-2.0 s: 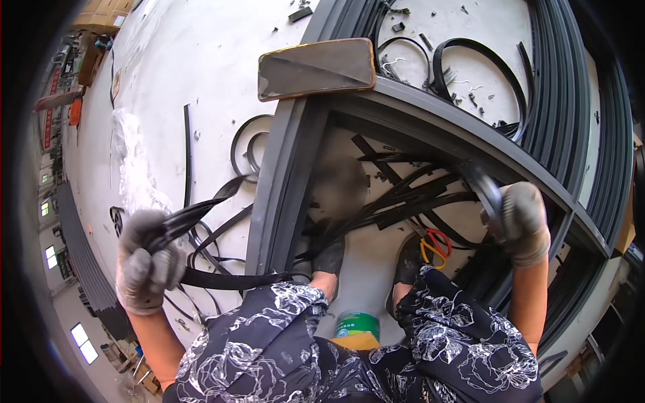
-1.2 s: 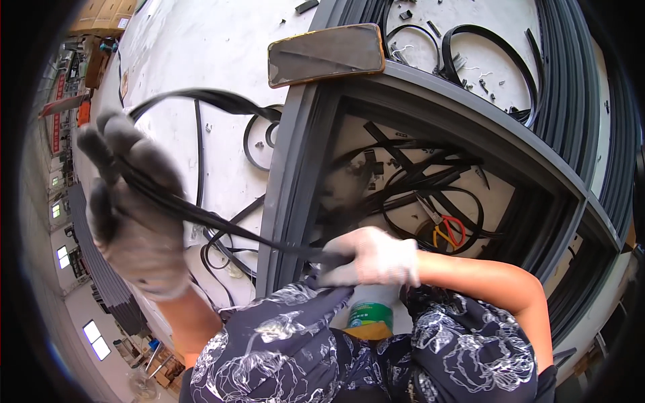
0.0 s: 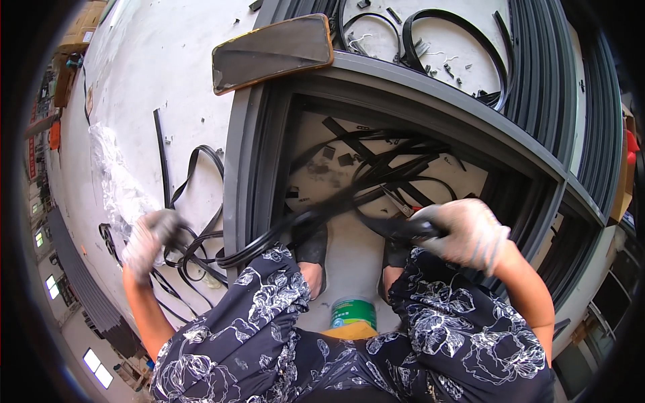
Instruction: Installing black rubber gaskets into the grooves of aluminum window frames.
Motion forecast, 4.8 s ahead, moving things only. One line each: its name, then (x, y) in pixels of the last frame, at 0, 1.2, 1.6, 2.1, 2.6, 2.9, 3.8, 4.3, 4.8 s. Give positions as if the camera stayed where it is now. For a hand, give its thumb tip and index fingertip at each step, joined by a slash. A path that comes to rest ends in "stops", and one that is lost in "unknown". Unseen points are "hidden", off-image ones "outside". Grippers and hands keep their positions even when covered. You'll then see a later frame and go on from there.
bunch of black rubber gasket strips: (307, 217) (324, 254) (330, 247) (266, 256) (256, 258) (255, 256) (254, 268) (261, 309) (258, 320)
left hand: (172, 232)/(180, 238) (209, 310)/(208, 307) (238, 365)/(233, 360) (254, 357)/(246, 348) (240, 396)/(233, 395) (245, 402)/outside outside/(248, 402) (244, 399)/(243, 398) (249, 390)/(248, 392)
right hand: (424, 239)/(417, 229) (453, 222)/(443, 211) (428, 221)/(415, 218) (284, 264)/(287, 232) (295, 94)/(317, 82) (287, 78)/(307, 86) (289, 63)/(302, 72) (346, 67)/(327, 55) (322, 89)/(318, 97)

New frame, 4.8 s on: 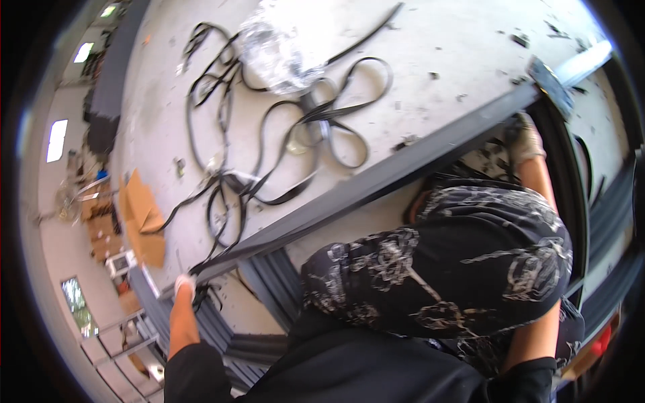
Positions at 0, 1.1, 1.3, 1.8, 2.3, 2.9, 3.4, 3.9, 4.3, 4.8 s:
bunch of black rubber gasket strips: (353, 205) (463, 175) (482, 176) (501, 192) (535, 192) (542, 195) (514, 222) (558, 206) stops
long black rubber gasket strip: hidden hidden hidden hidden hidden hidden (534, 173) (530, 208) (533, 192) (520, 196)
red and yellow scissors: (507, 238) (507, 238) (507, 238) (515, 236) (564, 223) stops
left hand: (196, 269)/(190, 270) (378, 217)/(372, 219) (418, 195)/(416, 190) (457, 190)/(465, 172) (520, 198)/(515, 202) (502, 211)/(487, 215) (539, 174)/(531, 186) (510, 227)/(497, 228) (530, 193)/(532, 187) (515, 197)/(511, 192)
right hand: (537, 121)/(534, 122) (536, 238)/(535, 230) (513, 245)/(515, 238) (491, 251)/(499, 233) (490, 243)/(488, 230) (537, 234)/(532, 218) (459, 279)/(448, 272) (543, 192)/(533, 193) (527, 193)/(517, 192) (515, 205)/(513, 203)

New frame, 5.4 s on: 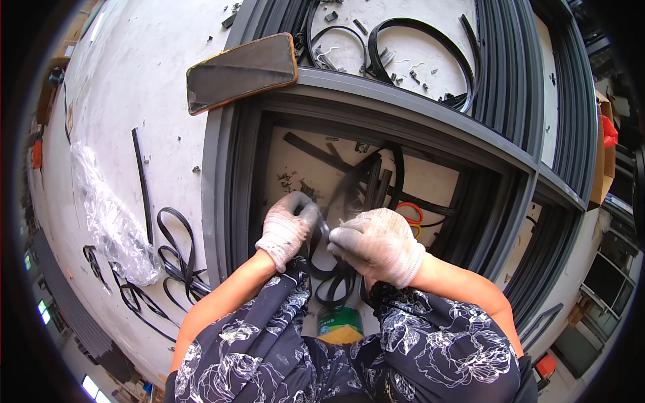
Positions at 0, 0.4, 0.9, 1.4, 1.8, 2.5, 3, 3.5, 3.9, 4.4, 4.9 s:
long black rubber gasket strip: (322, 228) (282, 193) (297, 237) (307, 252) (285, 208) (193, 228) stops
left hand: (316, 210)/(313, 214) (106, 218)/(112, 213) (112, 230)/(108, 223) (301, 261)/(291, 249) (174, 234)/(179, 232) (234, 200)/(263, 178) (221, 186)/(246, 188) (148, 193)/(164, 210) (236, 148)/(236, 147) (254, 153)/(252, 152) (266, 149)/(256, 159)
right hand: (339, 245)/(348, 239) (453, 194)/(455, 195) (451, 196)/(452, 190) (320, 264)/(321, 255) (416, 194)/(425, 203) (384, 174)/(357, 161) (273, 240)/(239, 206) (361, 161)/(358, 131) (257, 101)/(240, 48) (249, 99)/(254, 50) (273, 66)/(292, 24)

